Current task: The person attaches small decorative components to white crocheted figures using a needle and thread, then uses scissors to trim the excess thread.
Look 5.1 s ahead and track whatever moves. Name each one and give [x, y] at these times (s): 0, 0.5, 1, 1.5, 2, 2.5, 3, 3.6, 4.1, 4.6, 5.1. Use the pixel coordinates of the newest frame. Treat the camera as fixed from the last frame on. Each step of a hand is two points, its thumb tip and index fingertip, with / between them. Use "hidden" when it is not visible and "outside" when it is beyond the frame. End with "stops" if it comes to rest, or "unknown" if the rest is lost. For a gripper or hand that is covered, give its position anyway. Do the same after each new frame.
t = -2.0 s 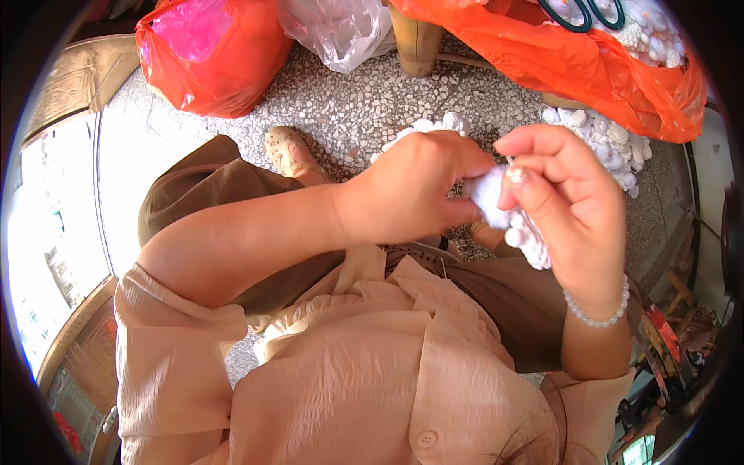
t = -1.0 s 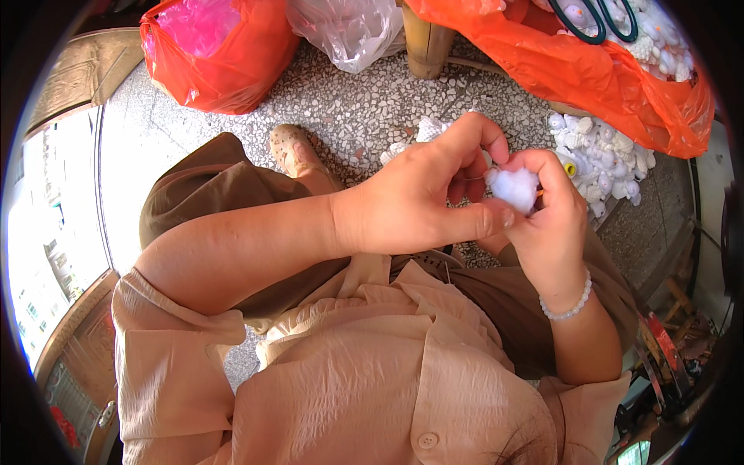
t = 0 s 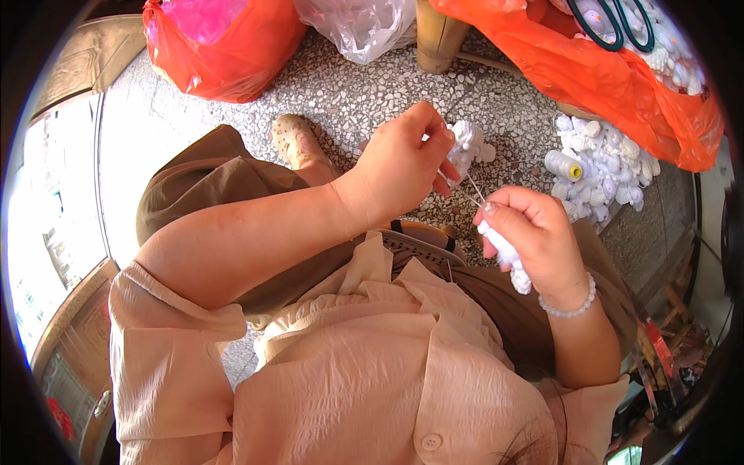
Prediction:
white crocheted figure: [503, 252] [469, 253] [466, 254] [468, 254] [467, 261] [469, 266] [458, 232] [445, 139] [463, 141] [427, 57] [495, 113]
teal-handled scissors: [614, 22] [614, 22] [614, 22] [614, 22] [614, 22] [614, 22] [614, 22] outside [704, 118] [503, 238] [520, 231]
white thread: [473, 189] [451, 189] [452, 174] [452, 170] [455, 179] [458, 177] [443, 162] [469, 147] [475, 130] [496, 114] [495, 129]
left hand: [450, 136]/[445, 143] [440, 148]/[469, 172] [430, 125]/[462, 141] [428, 119]/[460, 138] [447, 143]/[464, 147] [455, 149]/[468, 148] [446, 166]/[448, 167] [469, 152]/[464, 156] [455, 127]/[452, 127] [479, 120]/[480, 112] [487, 146]/[481, 141]
right hand: [487, 210]/[480, 226] [457, 233]/[459, 239] [459, 217]/[450, 226] [462, 216]/[450, 224] [459, 219]/[449, 232] [462, 217]/[450, 235] [490, 181]/[490, 181] outside [695, 95]/[662, 46] [518, 278]/[462, 263] [521, 271]/[491, 260]

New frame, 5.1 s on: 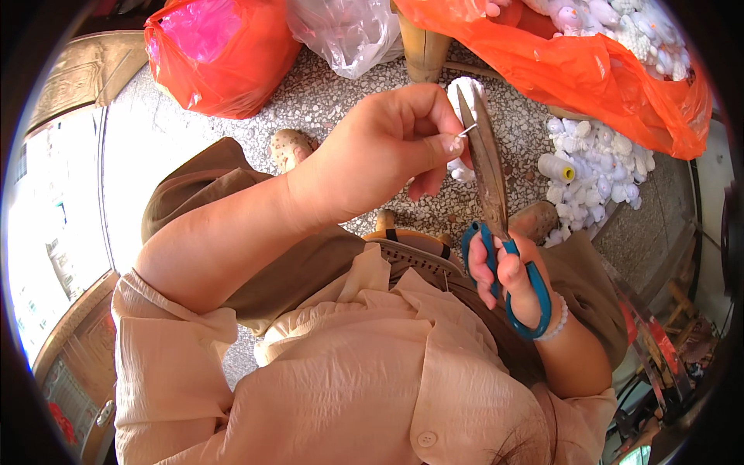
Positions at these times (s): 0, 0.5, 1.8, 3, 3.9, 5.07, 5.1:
white crocheted figure: [465, 116] [460, 100] [465, 166] [457, 184] [447, 192] [472, 216] [473, 216]
teal-handled scissors: [496, 227] [637, 31] [605, 11] stops
white thread: [466, 131] [446, 95] hidden [467, 167] [464, 181] hidden hidden
left hand: [459, 148]/[453, 144] [453, 103]/[450, 102] [470, 133]/[469, 137] [454, 178]/[452, 177] [456, 184]/[454, 185] [452, 200]/[468, 188] [453, 198]/[469, 186]
right hand: [500, 266]/[476, 260] [626, 11]/outside [463, 166]/[462, 166] [475, 177]/[474, 168] [487, 165]/[485, 153] [487, 180]/[485, 189] [487, 180]/[487, 187]

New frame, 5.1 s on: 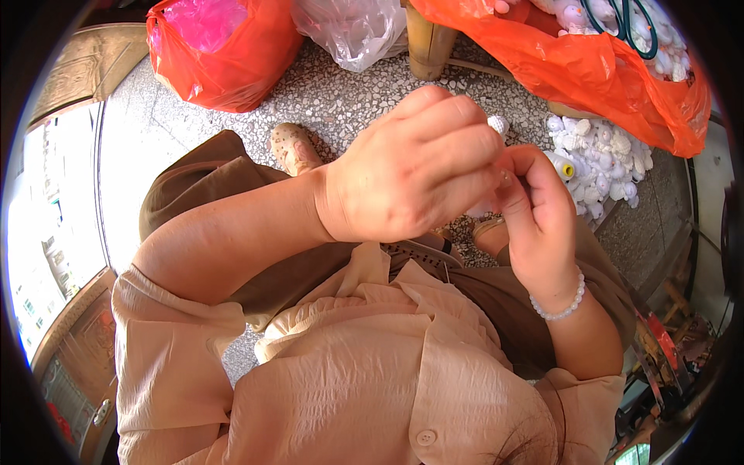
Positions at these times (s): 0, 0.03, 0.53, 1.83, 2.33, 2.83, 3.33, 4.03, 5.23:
white crocheted figure: [484, 207] [484, 207] [486, 192] [475, 193] [474, 198] [469, 197] [465, 197] [454, 213] [451, 208]
white thread: hidden hidden [488, 171] [477, 168] [478, 175] [471, 167] stops
left hand: [464, 191]/[481, 179] [465, 189]/[482, 177] [476, 174]/[476, 177] [466, 170]/[463, 161] [463, 184]/[462, 175] [452, 171]/[452, 157] [444, 168]/[452, 158] [446, 174]/[469, 160] [444, 168]/[461, 157]
right hand: [498, 172]/[495, 181] [498, 172]/[497, 180] [497, 174]/[503, 172] [489, 175]/[491, 168] [488, 180]/[492, 175] [480, 178]/[485, 171] [479, 180]/[482, 175] [486, 168]/[467, 172] [484, 166]/[465, 168]

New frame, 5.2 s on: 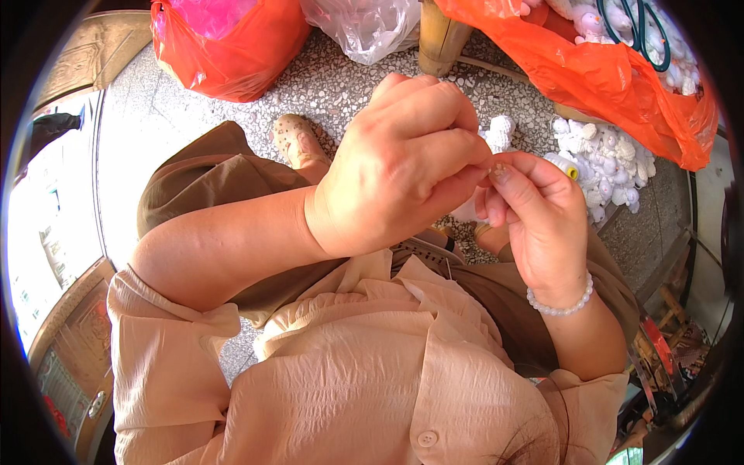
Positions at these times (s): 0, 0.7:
white crocheted figure: [467, 208] [480, 199]
left hand: [462, 167]/[482, 157] [466, 171]/[467, 161]

